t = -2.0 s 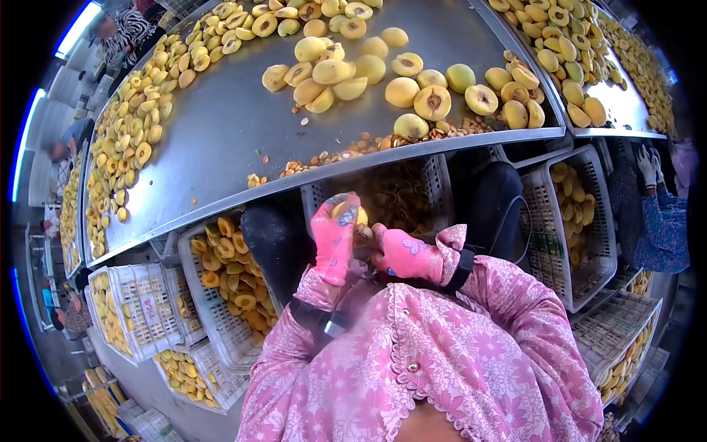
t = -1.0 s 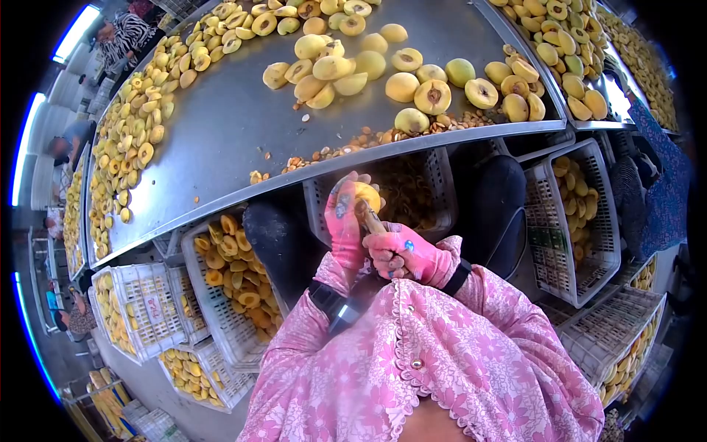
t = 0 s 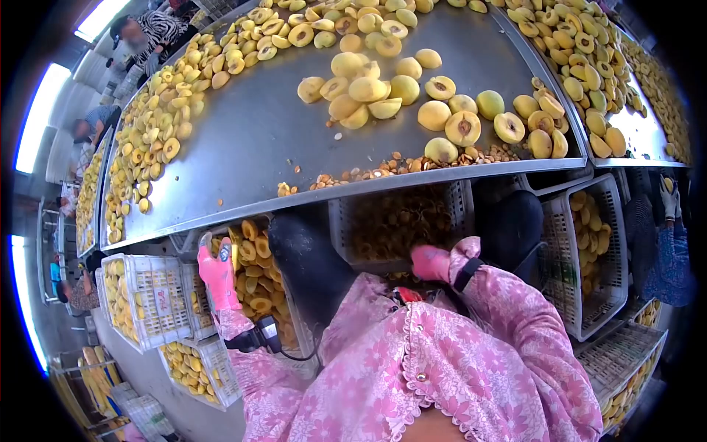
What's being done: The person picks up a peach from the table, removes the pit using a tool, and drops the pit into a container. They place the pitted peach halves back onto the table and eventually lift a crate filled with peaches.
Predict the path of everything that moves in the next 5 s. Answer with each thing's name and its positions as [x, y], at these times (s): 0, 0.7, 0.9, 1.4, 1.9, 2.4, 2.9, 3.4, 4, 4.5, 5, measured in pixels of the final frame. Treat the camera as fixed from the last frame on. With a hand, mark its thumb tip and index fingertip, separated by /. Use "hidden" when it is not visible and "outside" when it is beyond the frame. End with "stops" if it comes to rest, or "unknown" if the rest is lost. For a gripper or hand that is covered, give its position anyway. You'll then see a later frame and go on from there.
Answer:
wooden-handled pitting tool: [407, 240] [403, 237] [401, 221] [387, 208] [391, 220] [398, 211] [408, 222] [398, 234] [401, 234] [396, 240] [394, 245]
yellow peach half: [312, 90] [313, 80] [306, 97] [349, 190] [362, 214] [372, 210] [368, 215] [374, 226] [386, 227] [383, 225] [385, 231]
left hand: [227, 239]/[213, 230] [316, 96]/[314, 72] [290, 95]/[303, 92] [328, 166]/[356, 165] [346, 184]/[368, 185] [356, 187]/[374, 183] [365, 211]/[368, 192] [366, 214]/[373, 196] [377, 212]/[378, 198] [375, 211]/[376, 200] [374, 212]/[385, 206]
right hand: [405, 263]/[408, 270] [407, 253]/[415, 246] [403, 242]/[407, 234] [387, 232]/[391, 213] [396, 246]/[402, 231] [391, 238]/[399, 229] [403, 243]/[408, 229] [396, 259]/[406, 248] [400, 257]/[410, 247] [397, 258]/[399, 249] [396, 266]/[400, 270]

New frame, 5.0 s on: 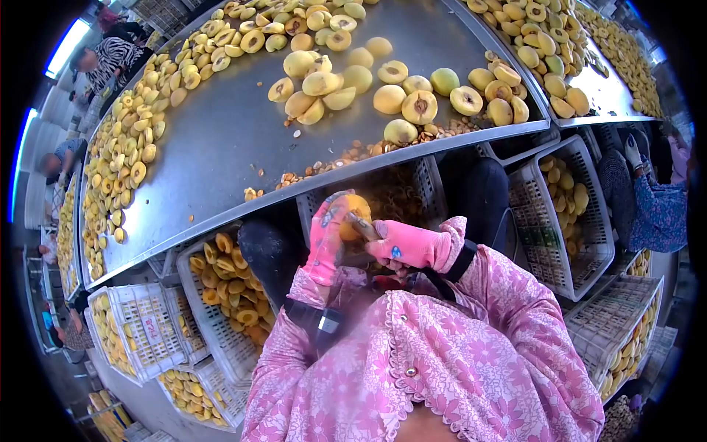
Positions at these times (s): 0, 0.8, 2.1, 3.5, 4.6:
wooden-handled pitting tool: [365, 229] [386, 214] [377, 169] [383, 212] [370, 219]
yellow peach half: [352, 217] [238, 226] hidden hidden hidden
yellow peach half: [321, 83] [321, 83] [343, 173] [350, 201] [354, 211]
left hand: [340, 200]/[351, 193] [238, 213]/[232, 207] [316, 164]/[335, 151] [332, 189]/[342, 173] [347, 193]/[349, 186]
right hand: [369, 250]/[375, 253] [383, 233]/[387, 233] [363, 188]/[365, 184] [385, 235]/[392, 222] [379, 230]/[383, 237]

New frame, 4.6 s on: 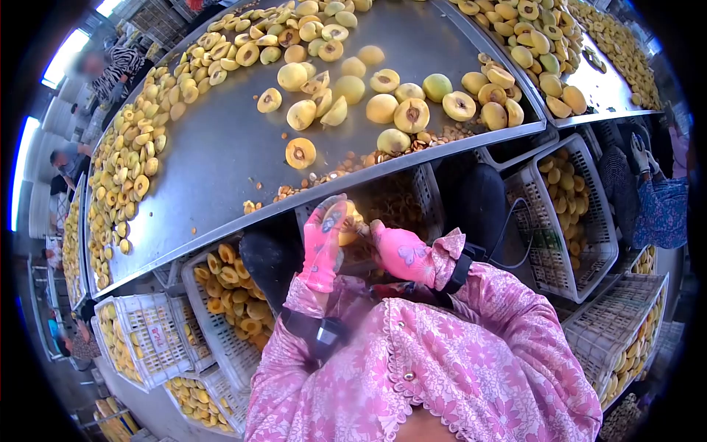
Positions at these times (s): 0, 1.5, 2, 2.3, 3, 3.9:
yellow peach half: [347, 223] [287, 229] hidden hidden hidden hidden
yellow peach half: [300, 152] [300, 152] [300, 151] [309, 163] [337, 211] [349, 214]
left hand: [340, 205]/[342, 198] [294, 219]/[288, 209] [297, 154]/[287, 129] [315, 159]/[309, 145] [319, 197]/[329, 186] [339, 196]/[346, 192]
right hand: [372, 241]/[377, 247] [382, 255]/[386, 247] [373, 260]/[379, 254] [370, 242]/[374, 233] [364, 243]/[369, 227] [367, 247]/[369, 239]

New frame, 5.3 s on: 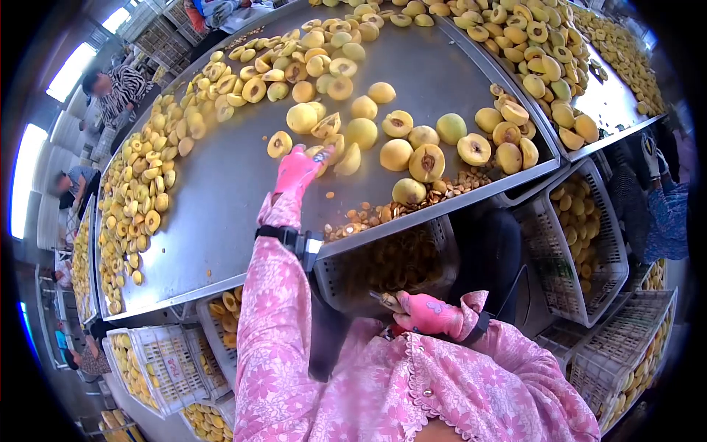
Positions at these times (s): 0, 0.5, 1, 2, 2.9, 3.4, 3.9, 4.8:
wooden-handled pitting tool: [389, 301] [386, 267] [386, 278] [386, 291] [395, 294] [380, 302] [384, 274] [374, 279]
yellow peach half: [317, 159] [327, 232] [356, 272] [371, 278] [332, 277] hidden hidden hidden
yellow peach half: [279, 145] [279, 145] [279, 145] [279, 145] [279, 145] [279, 145] [304, 164] [351, 278]
left hand: [326, 152]/[298, 149] [303, 230]/[327, 207] [334, 259]/[354, 245] [370, 260]/[377, 256] [327, 264]/[328, 253] [239, 184]/[233, 184] [309, 160]/[301, 156] [327, 259]/[343, 247]
right hand: [394, 319]/[398, 309] [388, 290]/[393, 280] [387, 300]/[393, 287] [393, 312]/[397, 307] [404, 316]/[406, 306] [385, 321]/[391, 315] [388, 294]/[385, 284] [376, 303]/[382, 291]

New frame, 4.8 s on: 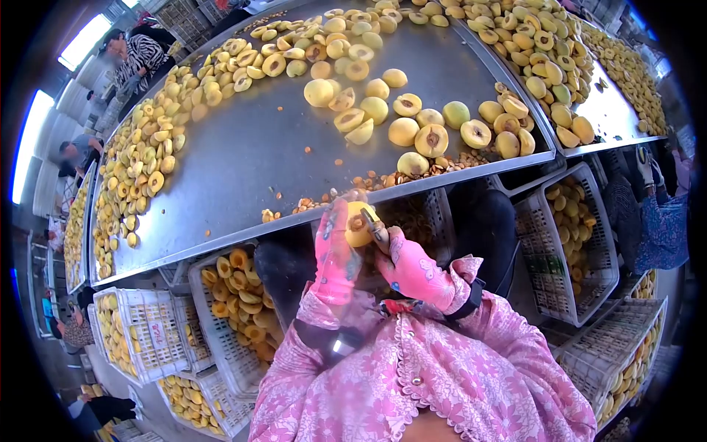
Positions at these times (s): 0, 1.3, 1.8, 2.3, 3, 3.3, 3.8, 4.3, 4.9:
wooden-handled pitting tool: [378, 231] [380, 244] [380, 251] [378, 271] [385, 262] [399, 236] [407, 193] [399, 231] [392, 239]
yellow peach half: [357, 223] [369, 224] [374, 225] [282, 236] hidden hidden hidden hidden hidden
yellow peach half: [360, 133] [360, 133] [360, 133] [360, 133] [377, 135] [365, 151] [377, 213] [370, 222] [378, 227]
left hand: [336, 203]/[351, 197] [357, 206]/[364, 204] [353, 209]/[365, 202] [262, 218]/[265, 212] [380, 137]/[361, 130] [364, 151]/[360, 143] [375, 208]/[378, 193] [361, 212]/[368, 200] [370, 204]/[377, 202]
right hand: [377, 254]/[384, 244] [379, 265]/[388, 272] [385, 271]/[394, 277] [384, 282]/[389, 281] [390, 271]/[392, 273] [402, 254]/[404, 242] [401, 211]/[402, 199] [398, 253]/[405, 240] [392, 264]/[395, 251]

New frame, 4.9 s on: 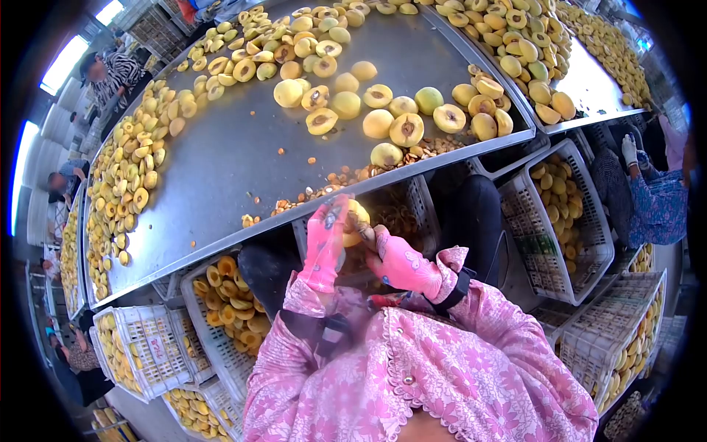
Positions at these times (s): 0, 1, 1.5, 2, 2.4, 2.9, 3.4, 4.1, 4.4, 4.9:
wooden-handled pitting tool: [368, 233] [362, 253] [363, 265] [361, 263] [369, 250] [360, 214] [362, 223] [357, 239] [357, 234] [366, 272]
yellow peach half: [352, 222] [354, 236] [313, 228] hidden hidden hidden hidden hidden hidden hidden
yellow peach half: [321, 120] [321, 120] [321, 120] [321, 120] [318, 126] [317, 190] [334, 213] [347, 219] [347, 217] [223, 265]
left hand: [341, 200]/[349, 197] [352, 216]/[355, 217] [294, 210]/[304, 203] [242, 183]/[236, 175] [321, 131]/[319, 115] [315, 183]/[313, 174] [319, 200]/[327, 192] [340, 203]/[346, 202] [338, 203]/[347, 200] [219, 255]/[219, 246]
right hand: [370, 258]/[372, 245] [365, 274]/[376, 277] [376, 287]/[375, 290] [373, 279]/[375, 276] [376, 261]/[382, 260] [362, 238]/[368, 232] [362, 247]/[367, 235] [362, 257]/[364, 246] [358, 257]/[367, 259] [371, 280]/[377, 281]

